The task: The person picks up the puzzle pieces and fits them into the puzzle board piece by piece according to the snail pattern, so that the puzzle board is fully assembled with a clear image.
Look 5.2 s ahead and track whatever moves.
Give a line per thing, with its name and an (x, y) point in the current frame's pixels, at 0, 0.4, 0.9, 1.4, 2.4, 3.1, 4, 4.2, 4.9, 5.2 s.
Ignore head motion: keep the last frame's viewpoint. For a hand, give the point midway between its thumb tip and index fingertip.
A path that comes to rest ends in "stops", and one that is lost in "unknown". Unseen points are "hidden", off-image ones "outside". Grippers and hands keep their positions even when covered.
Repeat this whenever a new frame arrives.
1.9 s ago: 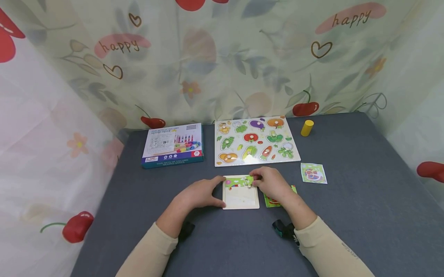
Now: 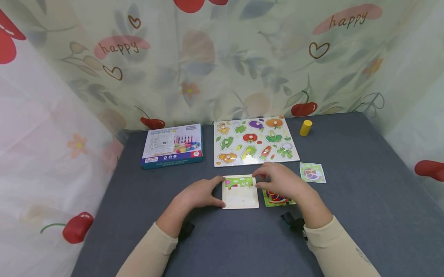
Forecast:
green and red edge jigsaw piece: (270, 193) (270, 193) (270, 193) (268, 192) (268, 192) (268, 191) (272, 177) (272, 174) (260, 169) (245, 175)
right hand: (254, 181) (262, 182) (267, 189) (267, 191) (268, 191) (267, 191) (272, 179) (273, 176) (261, 171) (247, 177)

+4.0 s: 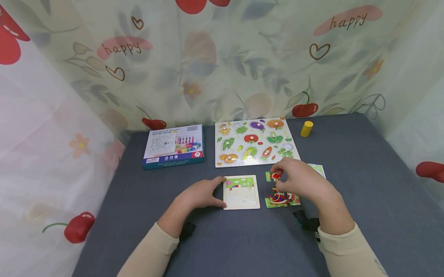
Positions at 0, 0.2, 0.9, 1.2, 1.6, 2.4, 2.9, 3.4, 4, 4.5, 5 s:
green and red edge jigsaw piece: (273, 176) (273, 173) (262, 169) (246, 174) (235, 182) (231, 188) stops
right hand: (273, 178) (274, 176) (262, 170) (248, 176) (237, 182) (230, 187) stops

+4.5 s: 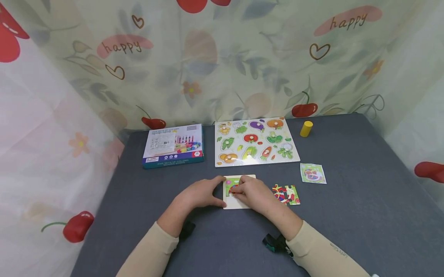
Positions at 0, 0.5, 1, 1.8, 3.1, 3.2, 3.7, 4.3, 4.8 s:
right hand: (231, 192) (231, 189) (237, 183) (256, 169) (278, 175) (279, 177) (276, 184) stops

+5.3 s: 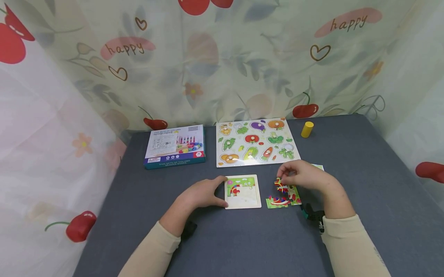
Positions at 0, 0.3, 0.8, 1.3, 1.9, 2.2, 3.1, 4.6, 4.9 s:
red snail-shell center jigsaw piece: (281, 185) (282, 178) (284, 166) (293, 155) (300, 150) hidden hidden (283, 171) (284, 172)
right hand: (278, 179) (278, 171) (281, 157) (292, 147) (299, 142) (299, 143) (286, 180) (282, 171) (284, 173)

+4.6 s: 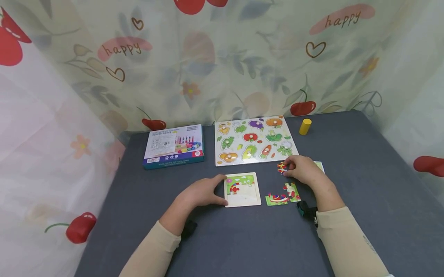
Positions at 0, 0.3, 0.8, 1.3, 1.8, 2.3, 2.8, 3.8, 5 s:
red snail-shell center jigsaw piece: (282, 168) (283, 169) (284, 157) (277, 153) (255, 162) (244, 174) (240, 184) (241, 189) (241, 189)
right hand: (281, 168) (283, 170) (285, 158) (279, 154) (258, 163) (245, 174) (242, 183) (243, 188) (240, 185)

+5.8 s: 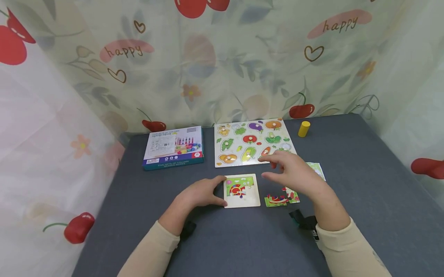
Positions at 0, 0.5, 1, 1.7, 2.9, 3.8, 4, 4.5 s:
green snail-face jigsaw piece: (290, 191) (290, 191) (290, 191) (289, 189) (289, 184) (289, 161) (289, 159) (279, 154)
right hand: (259, 168) (279, 166) (290, 169) (290, 184) (287, 181) (289, 161) (289, 160) (281, 157)

